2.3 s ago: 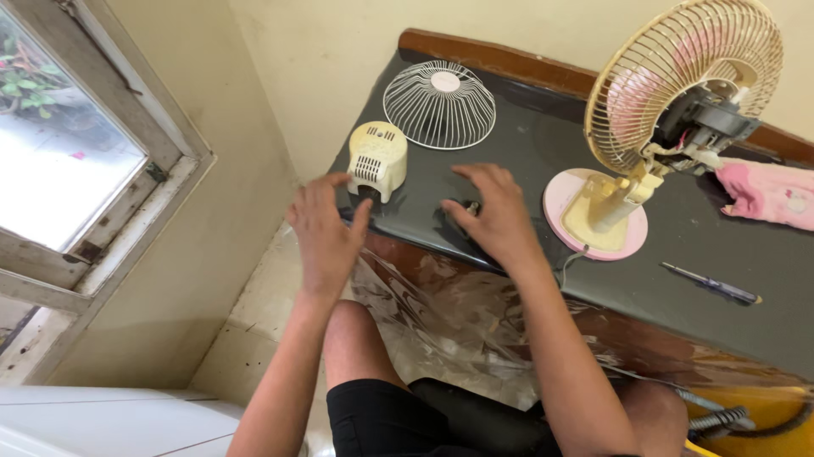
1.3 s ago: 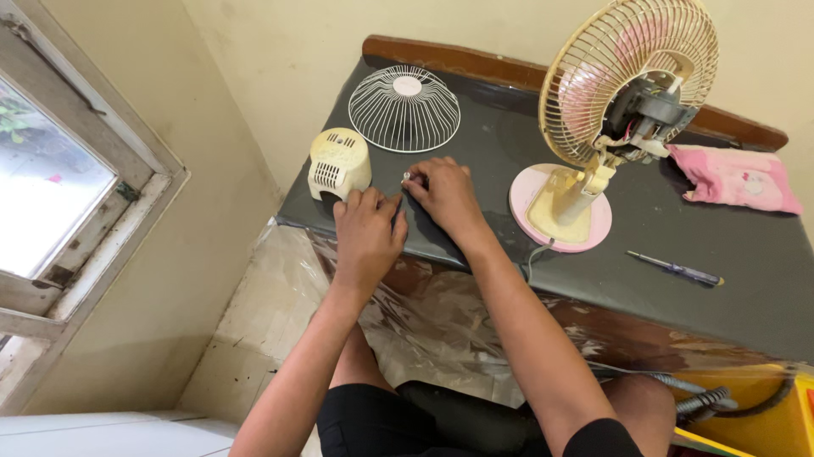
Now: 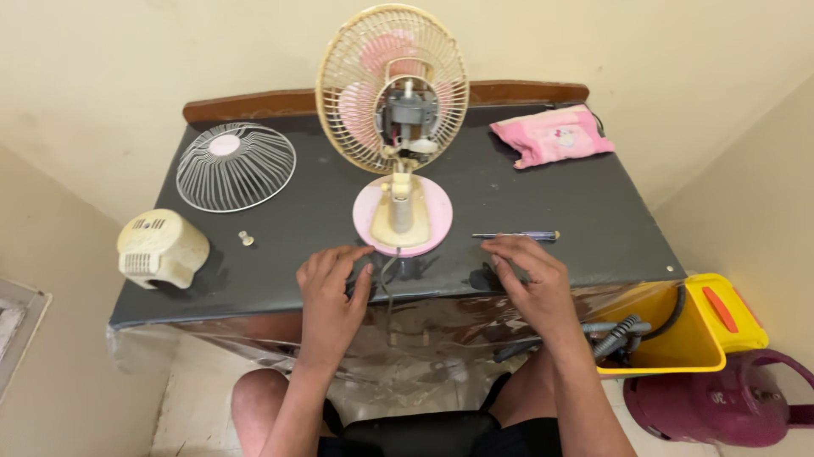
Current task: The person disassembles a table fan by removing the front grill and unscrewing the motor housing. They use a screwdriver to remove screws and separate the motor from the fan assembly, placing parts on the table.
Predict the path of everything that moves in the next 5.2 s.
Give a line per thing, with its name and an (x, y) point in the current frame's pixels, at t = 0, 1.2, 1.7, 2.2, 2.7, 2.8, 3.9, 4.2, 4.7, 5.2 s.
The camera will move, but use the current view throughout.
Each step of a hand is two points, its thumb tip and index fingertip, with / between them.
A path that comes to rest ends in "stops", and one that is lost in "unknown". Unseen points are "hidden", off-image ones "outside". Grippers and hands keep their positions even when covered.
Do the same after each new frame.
fan head with cream grill, pink blades and motor: (396, 95) (396, 95) (396, 95) (396, 95) (394, 99) (391, 98) (402, 103) (411, 105) (418, 115) (425, 121)
pink fan base with cream stand: (402, 215) (412, 225) (405, 224) (405, 224) (405, 224) (405, 224) (405, 224) (405, 224) (409, 236) (405, 237)
blue-handled screwdriver: (519, 235) (522, 234) (528, 220) (494, 106) (493, 96) (491, 94) (514, 107) (526, 119) (525, 144) (525, 156)
left hand: (368, 269)/(368, 249) (405, 212)/(389, 190) (372, 190)/(345, 163) (365, 137)/(300, 94) (380, 148)/(308, 88) (377, 150)/(311, 90) (377, 154)/(312, 98) (381, 181)/(334, 129) (402, 218)/(385, 189) (398, 218)/(384, 191)
right hand: (494, 258)/(488, 243) (532, 249)/(532, 230) (550, 234)/(544, 221) (503, 129)/(487, 128) (498, 113)/(480, 115) (497, 113)/(480, 116) (515, 128)/(497, 123) (523, 142)/(508, 136) (522, 167)/(509, 155) (523, 176)/(510, 160)

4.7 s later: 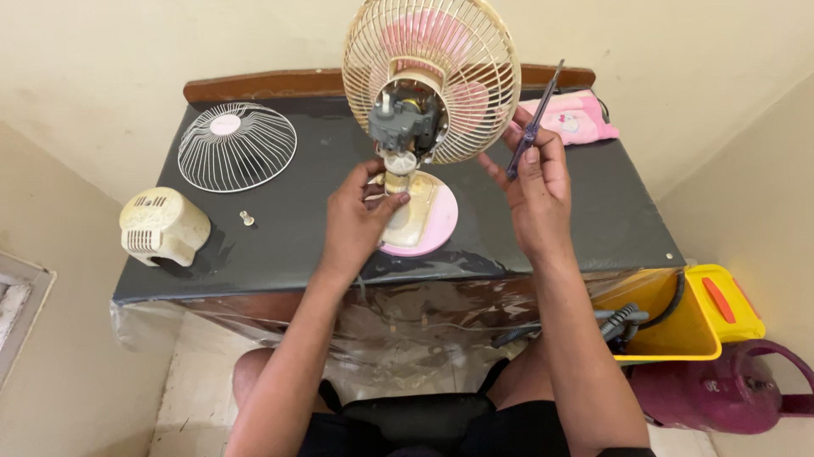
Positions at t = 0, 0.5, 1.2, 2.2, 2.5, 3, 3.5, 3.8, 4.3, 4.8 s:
fan head with cream grill, pink blades and motor: (425, 89) (432, 95) (413, 92) (411, 95) (411, 95) (411, 95) (411, 95) (411, 95) (411, 95) (406, 90)
blue-handled screwdriver: (534, 123) (533, 135) (506, 106) (494, 217) (490, 220) (513, 226) (523, 225) stops
left hand: (405, 196)/(388, 166) (401, 196)/(387, 168) (432, 193)/(408, 168) (404, 218)/(396, 186) (403, 213)/(397, 186) (486, 257)/(492, 231) (498, 252)/(495, 224) (457, 259)/(462, 233) (389, 198)/(381, 174) (398, 186)/(393, 170)
right hand: (529, 146)/(517, 134) (530, 157)/(517, 140) (504, 125)/(493, 119) (506, 226)/(509, 213) (508, 226)/(509, 216) (532, 228)/(530, 216) (536, 233)/(538, 211) (529, 231)/(531, 210) (424, 209)/(433, 176) (408, 202)/(426, 161)

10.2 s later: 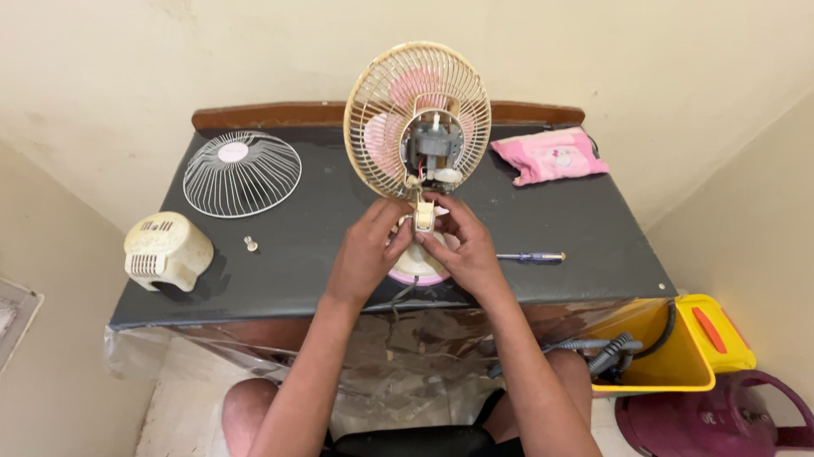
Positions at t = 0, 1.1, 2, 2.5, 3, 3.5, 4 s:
left hand: (411, 225)/(410, 210) (412, 217)/(407, 217) (411, 217)/(415, 207) (407, 212)/(408, 211) (407, 218)/(409, 212) (407, 212)/(406, 220) (406, 205)/(411, 216)

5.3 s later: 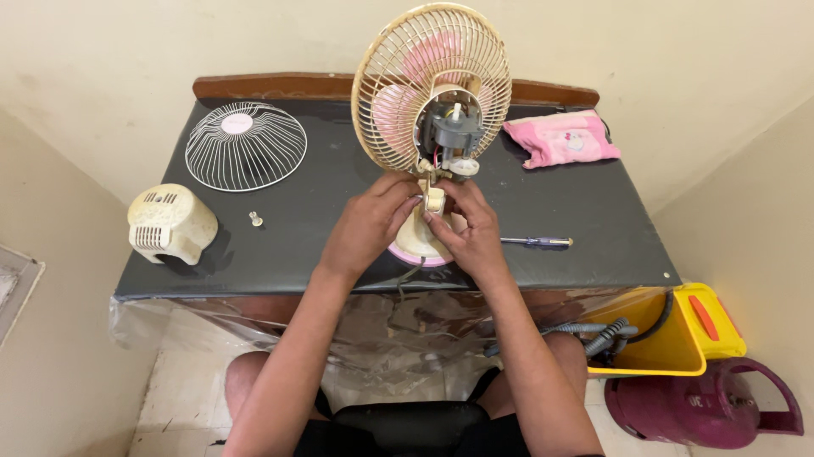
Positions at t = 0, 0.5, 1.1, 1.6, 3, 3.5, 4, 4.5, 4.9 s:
fan head with cream grill, pink blades and motor: (436, 95) (436, 98) (435, 100) (439, 99) (437, 103) (438, 105) (432, 108) (426, 136) (430, 146)
pink fan base with cream stand: (421, 235) (420, 236) (419, 237) (420, 230) (403, 226) (408, 227) (414, 227) (424, 235) (428, 236)
metal pivot bolt with cream head: (420, 198) (419, 198) (418, 199) (397, 205) (343, 234) (342, 233) hidden hidden hidden
left hand: (417, 202)/(420, 185) (410, 200)/(414, 193) (405, 200)/(425, 184) (403, 210)/(393, 196) (343, 242)/(334, 230) (339, 226)/(325, 219) (375, 225)/(373, 213) (395, 188)/(377, 157) (406, 156)/(396, 142)
right hand: (427, 217)/(436, 184) (427, 217)/(437, 183) (426, 217)/(437, 185) (428, 217)/(438, 185) (425, 213)/(434, 183) (426, 214)/(435, 184) (425, 215)/(437, 177) (428, 217)/(449, 162) (433, 222)/(451, 166)

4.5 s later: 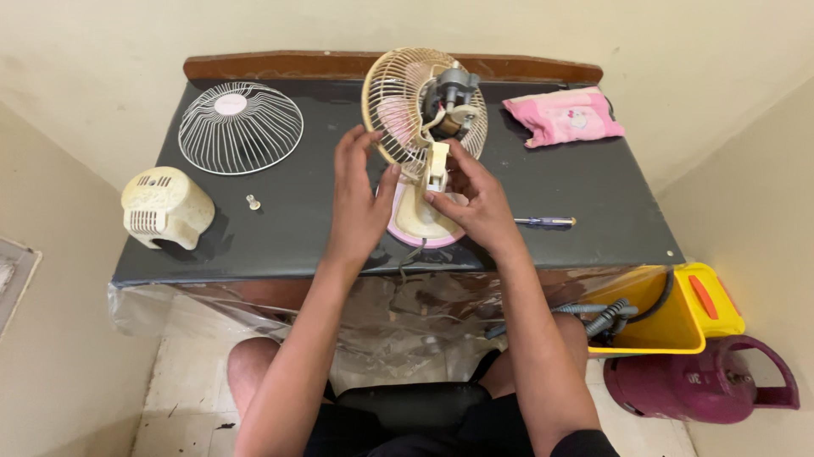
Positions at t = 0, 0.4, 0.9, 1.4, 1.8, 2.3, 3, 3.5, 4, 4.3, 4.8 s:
fan head with cream grill, pink blades and motor: (426, 112) (432, 122) (433, 127) (456, 131) (464, 140) (473, 142) (491, 130) (491, 128) (477, 145) stops
pink fan base with cream stand: (425, 213) (429, 215) (436, 214) (436, 214) (436, 214) (436, 214) (431, 195) (417, 182) (403, 178) (403, 178) (402, 157)
left hand: (394, 166)/(376, 133) (406, 133)/(396, 119) (391, 142)/(383, 127) (393, 137)/(398, 120) (399, 137)/(409, 118) (407, 195)/(396, 164) (422, 184)/(410, 149) (407, 163)/(406, 135) (396, 156)/(398, 124) (398, 154)/(398, 121) (433, 194)/(424, 159)
right hand: (429, 197)/(450, 140) (433, 201)/(452, 143) (474, 178)/(475, 144) (525, 124)/(504, 116) (516, 139)/(506, 133) (521, 143)/(517, 132) (533, 141)/(537, 132) (529, 140)/(532, 139) (515, 166)/(496, 174) (512, 177)/(511, 185) (531, 158)/(541, 137)

